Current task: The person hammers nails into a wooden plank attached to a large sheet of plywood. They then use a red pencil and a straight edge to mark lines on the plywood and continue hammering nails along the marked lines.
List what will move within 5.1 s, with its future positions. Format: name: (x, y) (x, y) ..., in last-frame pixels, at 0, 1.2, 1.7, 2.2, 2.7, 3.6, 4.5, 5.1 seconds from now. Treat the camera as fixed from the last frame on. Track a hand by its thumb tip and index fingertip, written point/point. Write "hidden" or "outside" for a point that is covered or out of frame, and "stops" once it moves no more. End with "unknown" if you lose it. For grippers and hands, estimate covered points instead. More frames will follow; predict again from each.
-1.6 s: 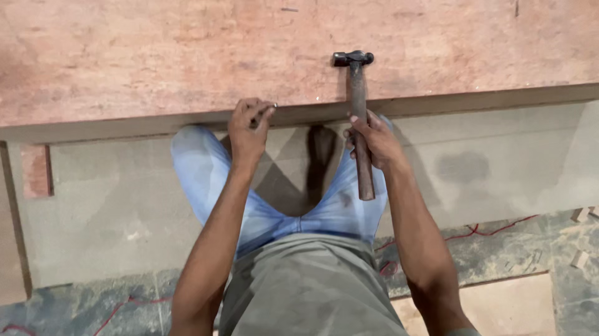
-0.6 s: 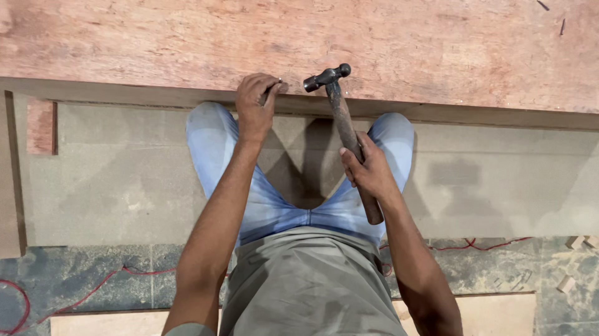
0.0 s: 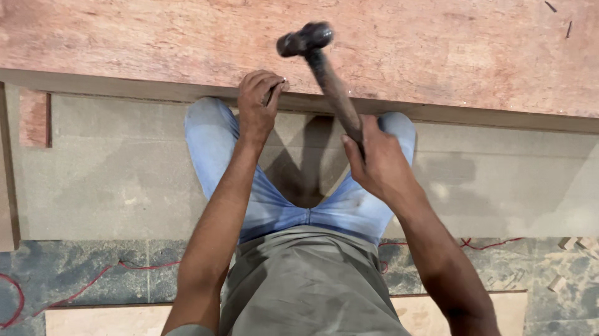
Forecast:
ball-peen hammer with wooden handle: (334, 91) (390, 110) (424, 125) (364, 111) (314, 114) (332, 102) (316, 112) (313, 110)
left hand: (282, 85)/(280, 80) (283, 86)/(279, 81) (267, 94)/(265, 86) (278, 101)/(258, 69) (285, 90)/(259, 54) (267, 104)/(259, 74) (262, 123)/(261, 109) (261, 120)/(262, 106)
right hand: (345, 139)/(357, 126) (357, 144)/(366, 136) (359, 152)/(361, 146) (332, 146)/(339, 136) (322, 148)/(332, 141) (330, 145)/(341, 132) (321, 153)/(332, 141) (318, 148)/(330, 132)

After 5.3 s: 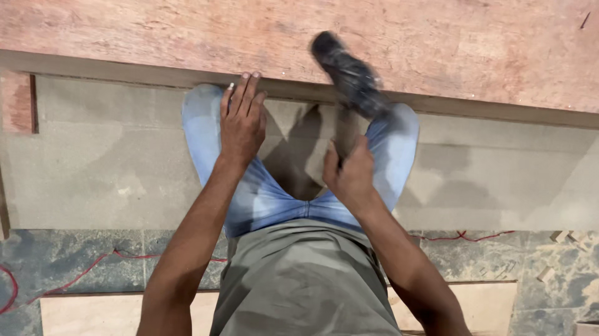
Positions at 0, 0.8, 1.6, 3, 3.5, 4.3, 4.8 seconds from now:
ball-peen hammer with wooden handle: (348, 110) (309, 103) (339, 96) outside (422, 6) (394, 31) (317, 127)
left hand: (259, 109)/(262, 95) (255, 103)/(256, 70) (274, 104)/(282, 75) outside outside (211, 62)/(213, 55) (199, 63)/(197, 55)
right hand: (331, 147)/(347, 139) (318, 141)/(331, 132) (330, 116)/(331, 123) (396, 13)/(392, 21) (396, 15)/(396, 17) (377, 30)/(378, 31) (304, 159)/(308, 154)

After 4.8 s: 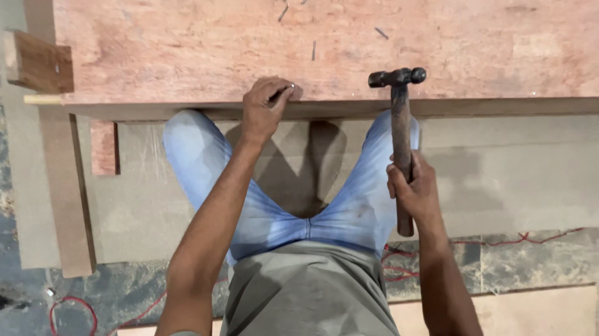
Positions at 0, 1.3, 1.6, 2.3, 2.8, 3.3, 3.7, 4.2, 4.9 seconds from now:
ball-peen hammer with wooden handle: (401, 135) (346, 138) (335, 109) (363, 97) (450, 117) (415, 106) (437, 106) (325, 125) (330, 118)
left hand: (289, 91)/(288, 84) (290, 97)/(286, 92) (290, 99)/(287, 92) (290, 96)/(286, 91) (280, 102)/(277, 94) (262, 108)/(261, 98) (276, 114)/(264, 93) (294, 105)/(261, 67) (273, 141)/(264, 107)
right hand: (391, 166)/(393, 161) (346, 161)/(356, 155) (345, 151)/(357, 142) (359, 155)/(368, 142) (377, 163)/(381, 157) (357, 153)/(358, 156) (367, 158)/(372, 154) (335, 163)/(345, 148) (341, 159)/(348, 146)

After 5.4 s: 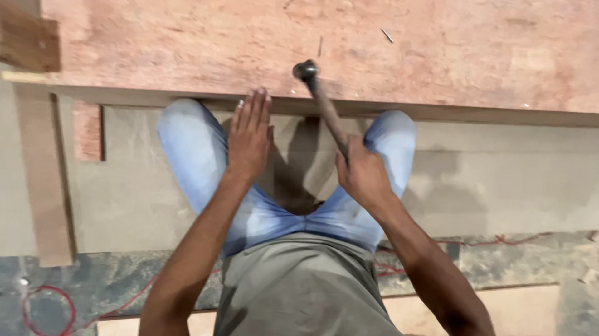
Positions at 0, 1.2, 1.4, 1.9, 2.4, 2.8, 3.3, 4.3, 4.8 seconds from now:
ball-peen hammer with wooden handle: (328, 114) (346, 134) (347, 133) (334, 118) (336, 119) (327, 119) (273, 108) (284, 96) (292, 86)
steel nail: (320, 46) (274, 61) (266, 64) (228, 79) (232, 79) (230, 79) (232, 85) stops
left hand: (272, 126)/(268, 92) (315, 48)/(319, 43) (266, 63)/(267, 56) (227, 83)/(225, 77) (228, 83)/(225, 77) (228, 83)/(224, 78) (231, 88)/(225, 81) (234, 90)/(229, 83) (207, 113)/(209, 91)
right hand: (337, 153)/(348, 141) (342, 152)/(351, 144) (343, 149)/(353, 149) (328, 142)/(331, 145) (330, 141)/(333, 141) (323, 141)/(329, 139) (289, 144)/(304, 134) (296, 150)/(303, 133) (299, 150)/(307, 135)

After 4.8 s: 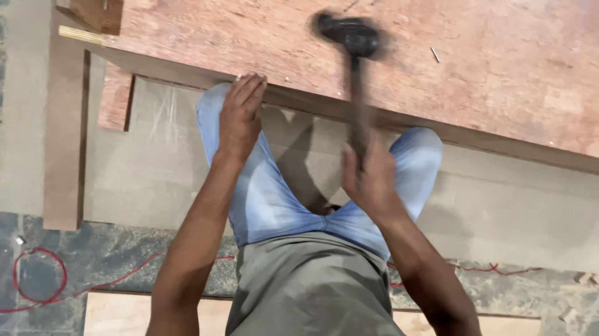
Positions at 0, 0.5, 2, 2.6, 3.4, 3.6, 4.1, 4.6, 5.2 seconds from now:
ball-peen hammer with wooden handle: (357, 91) (466, 143) (316, 113) (317, 107) (335, 108) (422, 158) (394, 137) (357, 94) (430, 41)
left hand: (260, 102)/(269, 82) (257, 105)/(268, 83) (238, 90)/(259, 86) (239, 91)/(256, 93) (272, 110)/(243, 80) (263, 115)/(235, 85) (260, 118)/(240, 92) (276, 111)/(281, 77) (336, 62)/(339, 40)
right hand: (350, 153)/(360, 140) (370, 155)/(374, 147) (322, 148)/(337, 139) (323, 149)/(333, 138) (332, 153)/(343, 143) (350, 169)/(355, 160) (344, 165)/(347, 168) (344, 141)/(353, 141) (402, 55)/(402, 58)

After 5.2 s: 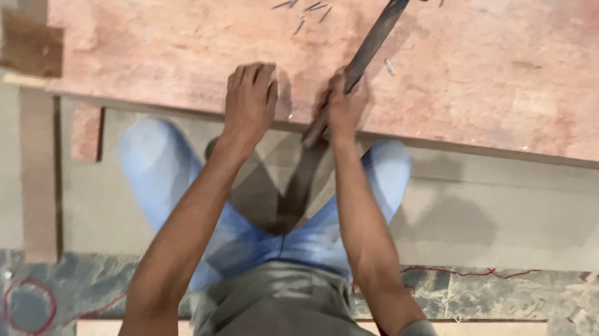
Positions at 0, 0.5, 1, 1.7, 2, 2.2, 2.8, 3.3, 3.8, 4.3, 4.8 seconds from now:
ball-peen hammer with wooden handle: (363, 58) (365, 56) (353, 58) (359, 58) (362, 51) (361, 51) (351, 60) (285, 123) (256, 152) (254, 154) (239, 153)
steel nail: hidden hidden hidden hidden hidden hidden (187, 85) (147, 100) (149, 97) stops
left hand: (273, 86)/(271, 65) (301, 15)/(301, 10) (238, 61)/(245, 53) (246, 69)/(246, 59) (242, 77)/(239, 66) (244, 70)/(233, 56) (182, 87)/(188, 74) (146, 104)/(141, 97) (148, 100)/(142, 93) (153, 102)/(144, 96) (152, 101)/(146, 96)
right hand: (338, 74)/(339, 77) (343, 71)/(342, 73) (337, 68)/(335, 71) (337, 70)/(336, 73) (337, 69)/(335, 73) (336, 70)/(334, 74) (331, 73)/(328, 79) (271, 147)/(271, 147) (243, 184)/(246, 183) (242, 182)/(250, 182) (229, 184)/(238, 184)

